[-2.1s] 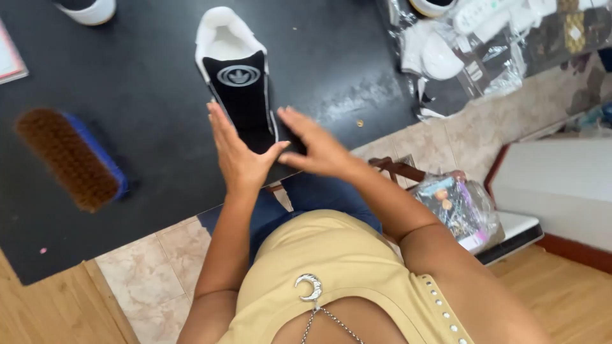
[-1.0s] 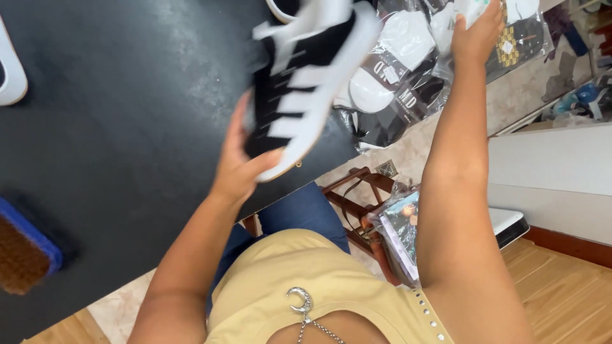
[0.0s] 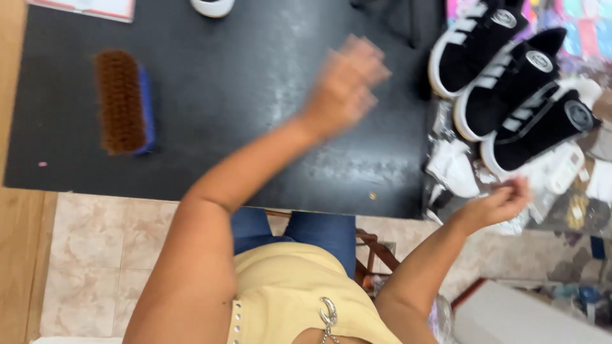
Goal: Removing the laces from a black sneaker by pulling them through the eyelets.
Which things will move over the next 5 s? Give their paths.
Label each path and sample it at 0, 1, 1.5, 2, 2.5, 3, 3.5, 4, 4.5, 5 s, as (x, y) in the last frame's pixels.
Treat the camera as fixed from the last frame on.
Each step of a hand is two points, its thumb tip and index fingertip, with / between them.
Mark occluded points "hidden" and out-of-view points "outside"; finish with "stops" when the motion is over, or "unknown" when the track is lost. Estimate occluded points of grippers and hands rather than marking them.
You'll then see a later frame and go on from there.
black sneaker with white laces: (212, 6) (254, 100) (283, 150) (275, 148) (275, 146) (274, 145) (274, 141) (273, 138) (278, 143) (278, 145)
white shoelace: hidden (222, 76) (264, 155) (263, 158) stops
left hand: (369, 95)/(386, 71) (259, 197)/(263, 153) (263, 168)/(249, 129) (255, 126)/(246, 143) (260, 131)/(254, 143) (233, 123)/(236, 148) (244, 155)/(236, 175) (244, 130)/(244, 139) (295, 139)/(303, 134) (304, 139)/(291, 141)
right hand: (510, 190)/(522, 178) (279, 119)/(278, 98) (279, 105)/(268, 91) (269, 124)/(264, 120) (268, 127)/(265, 124) (272, 127)/(268, 121) (271, 126)/(268, 120) (338, 117)/(331, 122) (342, 141)/(349, 126) (354, 172)/(376, 155)

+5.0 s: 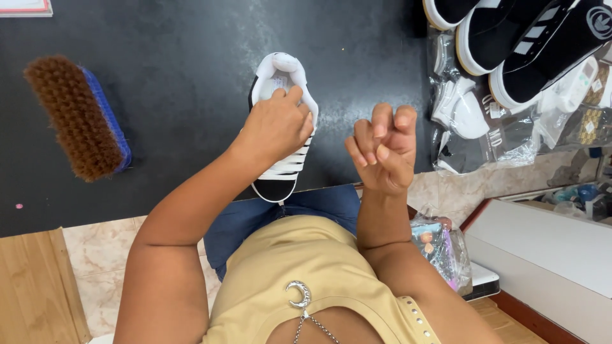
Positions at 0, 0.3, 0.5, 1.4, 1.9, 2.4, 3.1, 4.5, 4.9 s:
white shoelace: (287, 164) (287, 164) (280, 155) (285, 150) (282, 153) (281, 156) (260, 165) (280, 134) (281, 146)
left hand: (310, 116)/(295, 121) (296, 117)/(295, 118) (297, 121)/(296, 116) (309, 94)/(290, 111) (313, 98)/(296, 111) (249, 98)/(254, 102) (241, 112)/(239, 97) (278, 158)/(267, 164) (268, 130)/(249, 149)
right hand: (379, 149)/(402, 126) (335, 125)/(345, 107) (320, 127)/(312, 137) (316, 130)/(321, 151) (316, 117)/(327, 136) (345, 114)/(342, 93) (289, 141)/(283, 139) (267, 161)/(265, 112) (263, 173)/(278, 89)

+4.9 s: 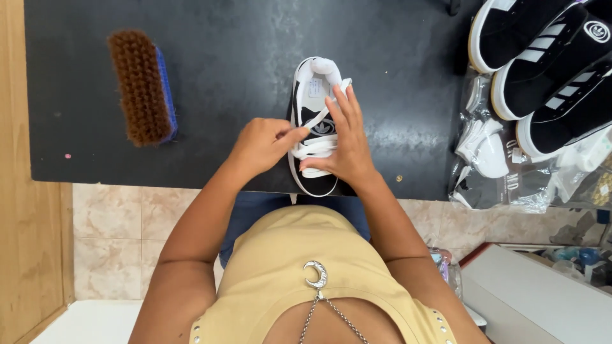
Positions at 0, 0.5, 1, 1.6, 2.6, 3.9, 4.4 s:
left hand: (306, 132)/(284, 146) (307, 163)/(288, 173) (299, 134)/(286, 146) (289, 125)/(282, 119) (331, 111)/(322, 105) (341, 98)/(349, 95) (342, 96)/(350, 91)
right hand: (294, 169)/(325, 97) (295, 163)/(336, 93) (293, 165)/(332, 94) (368, 129)/(376, 116) (345, 125)/(354, 145) (354, 148)/(353, 164) (351, 138)/(368, 159)

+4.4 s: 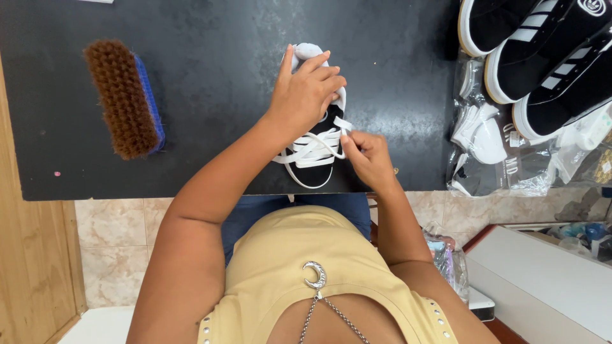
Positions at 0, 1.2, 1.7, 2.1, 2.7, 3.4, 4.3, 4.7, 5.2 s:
white shoelace: (316, 147) (316, 148) (311, 151) (308, 154) (306, 150) stops
left hand: (332, 93)/(340, 87) (335, 100)/(350, 75) (286, 172)/(272, 176) (289, 30)/(310, 20) (296, 146)/(292, 141) (300, 177)/(294, 176) (272, 135)/(266, 150) (280, 166)/(266, 177) (292, 139)/(285, 145)
right hand: (343, 136)/(362, 157) (401, 152)/(387, 160) (333, 65)/(339, 27) (352, 100)/(357, 66) (293, 164)/(292, 117) (290, 157)/(303, 97) (286, 163)/(314, 90) (288, 163)/(317, 89) (288, 163)/(319, 88)

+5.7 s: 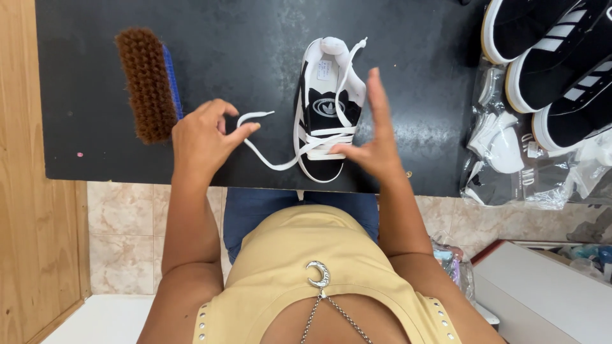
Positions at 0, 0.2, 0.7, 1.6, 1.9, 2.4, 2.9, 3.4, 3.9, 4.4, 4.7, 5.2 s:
left hand: (256, 128)/(235, 118) (291, 114)/(292, 108) (334, 99)/(363, 102) (328, 90)/(362, 100) (328, 91)/(362, 98) (329, 90)/(362, 98) (330, 90)/(361, 98) (330, 89)/(362, 99) (333, 90)/(362, 99) (297, 173)/(290, 153) (273, 156)/(278, 158) (316, 46)/(301, 53)
right hand: (325, 155)/(373, 76) (367, 125)/(371, 115) (351, 129)/(350, 125) (352, 121)/(366, 141) (361, 153)/(369, 171) (354, 134)/(377, 146) (351, 127)/(360, 142) (382, 129)/(379, 123) (380, 148)/(381, 159) (457, 35)/(455, 32) (343, 43)/outside (319, 140)/(320, 111)

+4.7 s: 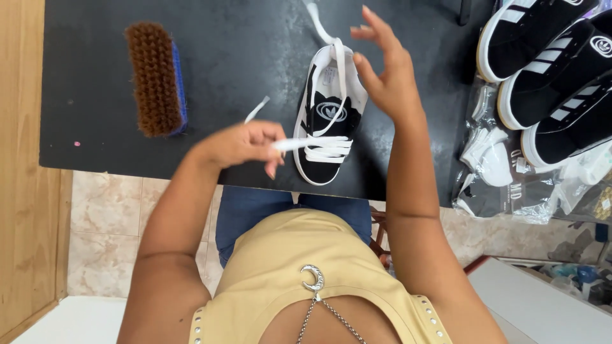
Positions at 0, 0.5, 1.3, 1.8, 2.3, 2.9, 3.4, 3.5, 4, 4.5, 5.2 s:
black sneaker with white laces: (331, 115) (329, 113) (333, 97) stops
white shoelace: (326, 146) (328, 142) (329, 130) (326, 131) (323, 132) (323, 138) (323, 138) (320, 141) (320, 138) (317, 139) (327, 133)
left hand: (279, 157)/(283, 159) (330, 53)/(315, 59) (322, 127)/(319, 124) (316, 132)/(304, 128) (321, 113)/(299, 124) (308, 157)/(304, 166) (310, 157)/(295, 166) (306, 189)/(286, 194) (310, 129)/(300, 138) (258, 132)/(241, 145) (357, 105)/(364, 103)
right hand: (354, 53)/(366, 12) (323, 144)/(327, 117) (305, 134)/(314, 91) (306, 135)/(313, 96) (304, 140)/(317, 95) (306, 138)/(316, 96) (304, 139)/(316, 95) (307, 139)/(315, 96) (302, 139)/(315, 95) (307, 149)/(327, 89) (351, 126)/(352, 120)

